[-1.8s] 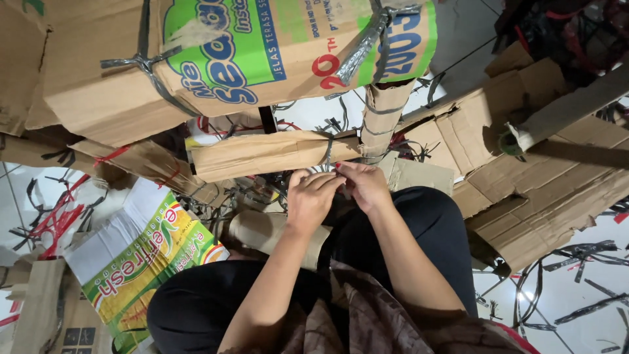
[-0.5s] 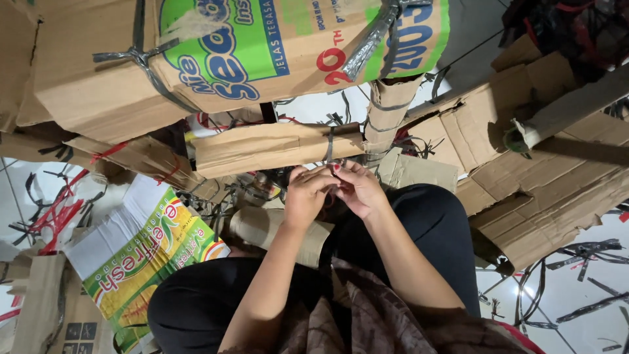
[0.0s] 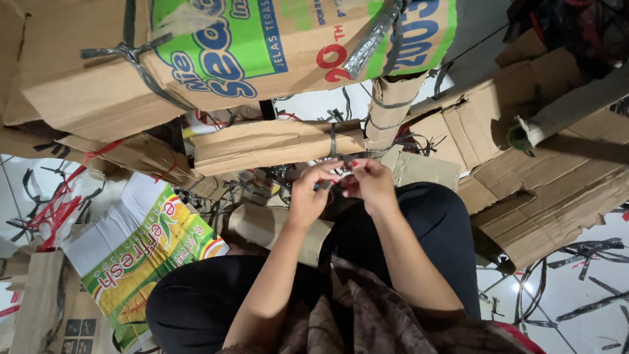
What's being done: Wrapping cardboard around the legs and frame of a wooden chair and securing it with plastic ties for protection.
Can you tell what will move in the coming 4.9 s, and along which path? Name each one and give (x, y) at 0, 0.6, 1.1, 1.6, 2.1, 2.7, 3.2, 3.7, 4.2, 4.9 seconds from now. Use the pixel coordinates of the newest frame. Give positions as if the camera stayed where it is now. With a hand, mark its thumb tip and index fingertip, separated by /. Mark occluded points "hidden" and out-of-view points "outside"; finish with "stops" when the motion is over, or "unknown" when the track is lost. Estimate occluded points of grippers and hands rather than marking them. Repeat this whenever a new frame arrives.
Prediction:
black plastic tie: (334, 159) (334, 158) (336, 153) (341, 156) (360, 160) (347, 151) (333, 150) (342, 146) (352, 141) (343, 141)
left hand: (334, 177)/(336, 181) (323, 157)/(333, 154) (339, 139)/(346, 140) (350, 128)/(358, 129) (365, 149)/(376, 150) (349, 127)/(352, 129) (319, 99)/(317, 105) (370, 149)/(371, 151) (345, 149)/(351, 147) (344, 154)/(344, 155)
right hand: (356, 165)/(350, 162) (351, 160)/(354, 159) (339, 158)/(334, 153) (341, 168)/(339, 168) (350, 170)/(353, 182) (352, 163)/(352, 176) (338, 170)/(339, 179) (353, 158)/(355, 158) (368, 145)/(361, 155) (349, 145)/(354, 135)

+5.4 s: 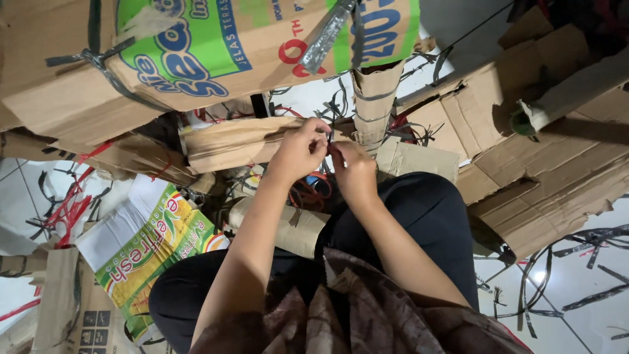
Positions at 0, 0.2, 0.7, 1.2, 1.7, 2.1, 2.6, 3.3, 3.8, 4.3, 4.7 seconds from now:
black plastic tie: (330, 140) (329, 140) (327, 146) (325, 150) (327, 146) (329, 146) (326, 151) (328, 152) (328, 150) (328, 154) (330, 149)
left hand: (325, 146)/(328, 132) (319, 155)/(326, 125) (325, 152)/(316, 144) (318, 160)/(322, 161) (295, 152)/(304, 154) (297, 163)/(308, 162) (274, 192)/(269, 184) (297, 162)/(311, 176) (293, 163)/(290, 171) (299, 161)/(307, 172) (327, 165)/(334, 173)
right hand: (331, 148)/(331, 146) (328, 151)/(330, 145) (328, 156)/(329, 154) (331, 161)/(333, 157) (352, 148)/(354, 149) (340, 149)/(339, 154) (337, 155)/(339, 158) (338, 158)/(336, 163) (346, 152)/(355, 158) (340, 168)/(344, 168) (324, 195)/(326, 196)

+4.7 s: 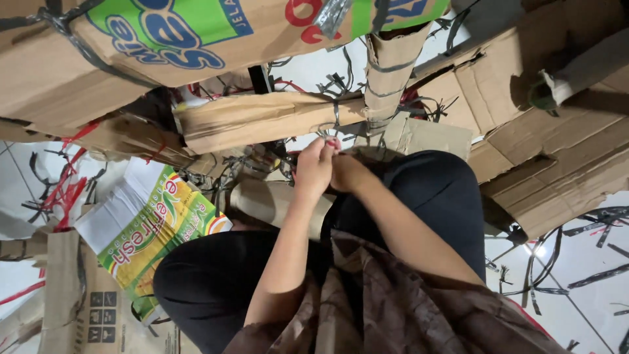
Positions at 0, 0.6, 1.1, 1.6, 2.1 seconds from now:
red-handled scissors: (329, 176) (336, 184) (411, 193) (393, 167) (392, 160)
left hand: (332, 143)/(339, 151) (315, 163)/(322, 174) (307, 161)/(316, 173) (309, 157)/(318, 168) (320, 188)/(322, 202)
right hand: (328, 175)/(330, 175) (351, 176)/(358, 174) (432, 233)/(450, 208) (417, 151)/(439, 188) (400, 151)/(442, 165)

